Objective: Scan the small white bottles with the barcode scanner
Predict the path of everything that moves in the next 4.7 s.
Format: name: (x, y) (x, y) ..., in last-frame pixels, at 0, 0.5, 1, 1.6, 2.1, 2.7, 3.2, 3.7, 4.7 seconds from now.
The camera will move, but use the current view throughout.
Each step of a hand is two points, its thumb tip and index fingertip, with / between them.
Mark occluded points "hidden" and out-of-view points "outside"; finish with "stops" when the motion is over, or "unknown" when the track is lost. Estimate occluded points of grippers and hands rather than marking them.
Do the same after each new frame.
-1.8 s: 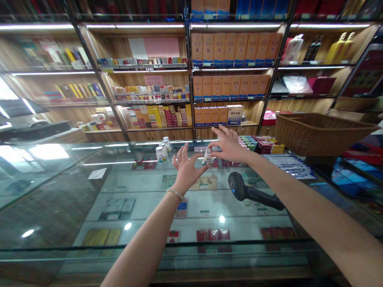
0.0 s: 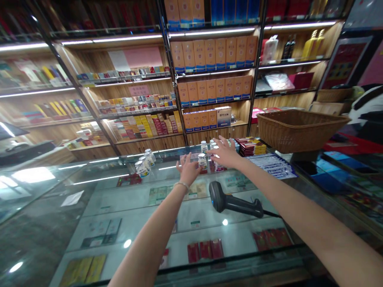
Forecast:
small white bottle: (202, 162) (205, 154) stops
left hand: (202, 167)/(200, 166) (205, 160)/(204, 158) (204, 157)/(201, 157) (203, 158)/(202, 158) (203, 157)/(199, 154) (204, 156)/(193, 144) (195, 159)/(187, 145) (184, 172)/(178, 157) (168, 175)/(158, 161)
right hand: (211, 158)/(208, 153) (208, 150)/(205, 147) (212, 147)/(203, 147) (210, 145)/(204, 145) (209, 145)/(204, 144) (205, 148)/(203, 138) (203, 151)/(202, 139) (202, 161)/(202, 149) (197, 178)/(195, 163)

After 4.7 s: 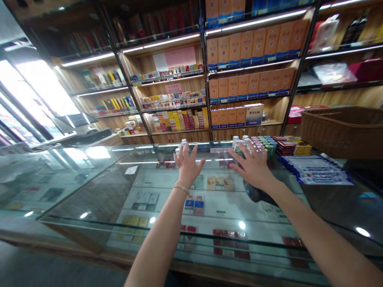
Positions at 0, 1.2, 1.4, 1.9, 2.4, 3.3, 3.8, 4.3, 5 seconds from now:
small white bottle: hidden (178, 155) (179, 154) (180, 156) (194, 158) (226, 158) (232, 164) (234, 161) (234, 162)
left hand: (204, 159)/(196, 146) (185, 157)/(175, 153) (184, 156)/(175, 156) (185, 158)/(179, 159) (198, 162)/(192, 163) (228, 164)/(222, 162) (236, 170)/(229, 164) (237, 170)/(229, 161) (231, 168)/(229, 163)
right hand: (232, 164)/(230, 151) (218, 164)/(217, 151) (218, 164)/(217, 152) (218, 165)/(217, 152) (221, 164)/(220, 151) (240, 156)/(237, 148) (236, 159)/(236, 156) (240, 150)/(241, 151) (243, 158)/(240, 149)

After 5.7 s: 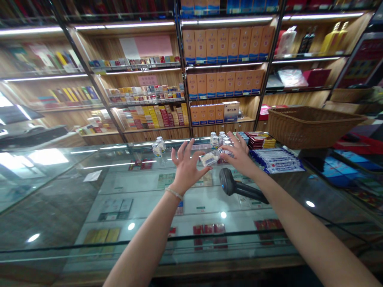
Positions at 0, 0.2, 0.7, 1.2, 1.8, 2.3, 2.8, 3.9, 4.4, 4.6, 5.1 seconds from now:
small white bottle: (210, 159) (210, 159) (208, 158) (205, 156) (201, 155) (197, 155) (197, 156) (201, 157) (203, 158) stops
black handheld barcode scanner: (238, 187) (238, 187) (238, 187) (238, 187) (238, 175) (230, 166) (231, 173) (232, 174) (240, 181) (242, 179) (243, 177)
left hand: (210, 167)/(204, 156) (210, 167)/(204, 156) (205, 165)/(202, 157) (202, 162)/(199, 155) (199, 162)/(196, 154) (195, 160)/(192, 154) (195, 161)/(192, 154) (198, 163)/(196, 156) (200, 164)/(198, 156) stops
right hand: (219, 154)/(219, 151) (219, 154)/(219, 152) (218, 155)/(220, 148) (231, 198)/(234, 168) (238, 184)/(236, 174) (230, 177)/(225, 163) (231, 185)/(225, 170) (237, 182)/(232, 170) (243, 189)/(240, 178) (244, 187)/(241, 177) (243, 188)/(243, 172)

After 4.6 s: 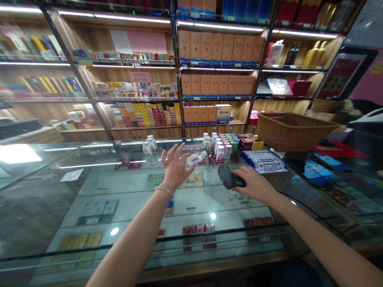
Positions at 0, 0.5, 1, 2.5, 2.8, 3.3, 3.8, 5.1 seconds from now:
small white bottle: (196, 158) (197, 159) (195, 156) (202, 159) (202, 161) (204, 166) (204, 166) (207, 148)
left hand: (193, 164)/(191, 157) (194, 165)/(192, 157) (191, 162)/(189, 156) (201, 171)/(196, 166) (204, 172)/(197, 169) (207, 175)/(200, 172) (201, 175)/(198, 173) (205, 154)/(204, 154)
right hand: (234, 187)/(232, 177) (234, 188)/(234, 173) (203, 159)/(207, 148) (207, 157)/(203, 150) (207, 157)/(204, 154) (209, 162)/(205, 161) (210, 161)/(205, 160) (211, 137)/(209, 142)

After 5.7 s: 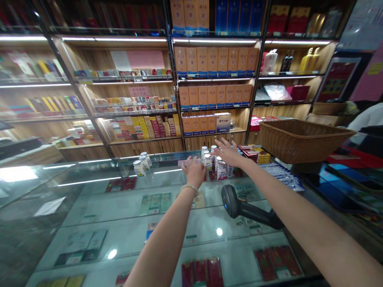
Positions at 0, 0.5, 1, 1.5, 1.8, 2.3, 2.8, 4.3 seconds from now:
small white bottle: (139, 168) (139, 168) (139, 168) (139, 168) (139, 168) (139, 168) (139, 168) (145, 177)
left hand: (205, 169)/(204, 169) (205, 169)/(204, 168) (203, 170)/(193, 155) (194, 179)/(188, 162) (180, 183)/(173, 166) (157, 188)/(151, 172) (137, 191)/(130, 179) (150, 184)/(143, 184)
right hand: (213, 150)/(210, 154) (212, 151)/(211, 155) (213, 154)/(210, 146) (207, 160)/(204, 150) (197, 168)/(193, 158) (180, 179)/(180, 166) (165, 186)/(168, 172) (165, 193)/(168, 177)

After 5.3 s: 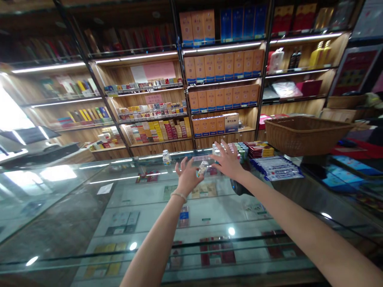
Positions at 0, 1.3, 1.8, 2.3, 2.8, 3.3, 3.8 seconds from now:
small white bottle: (203, 168) (210, 169) (212, 169) (211, 170) (211, 169) (205, 166) (200, 167)
black handheld barcode scanner: (244, 188) (244, 188) (244, 188) (244, 188) (245, 185) (233, 162) (222, 179)
left hand: (201, 175)/(200, 172) (207, 174)/(203, 165) (208, 175)/(205, 167) (207, 175)/(205, 167) (206, 176)/(204, 168) (201, 173)/(198, 166) (197, 173)/(194, 166)
right hand: (213, 164)/(209, 156) (219, 165)/(219, 164) (221, 165)/(221, 158) (240, 197)/(243, 173) (247, 191)/(245, 181) (234, 172)/(233, 164) (225, 190)/(221, 180)

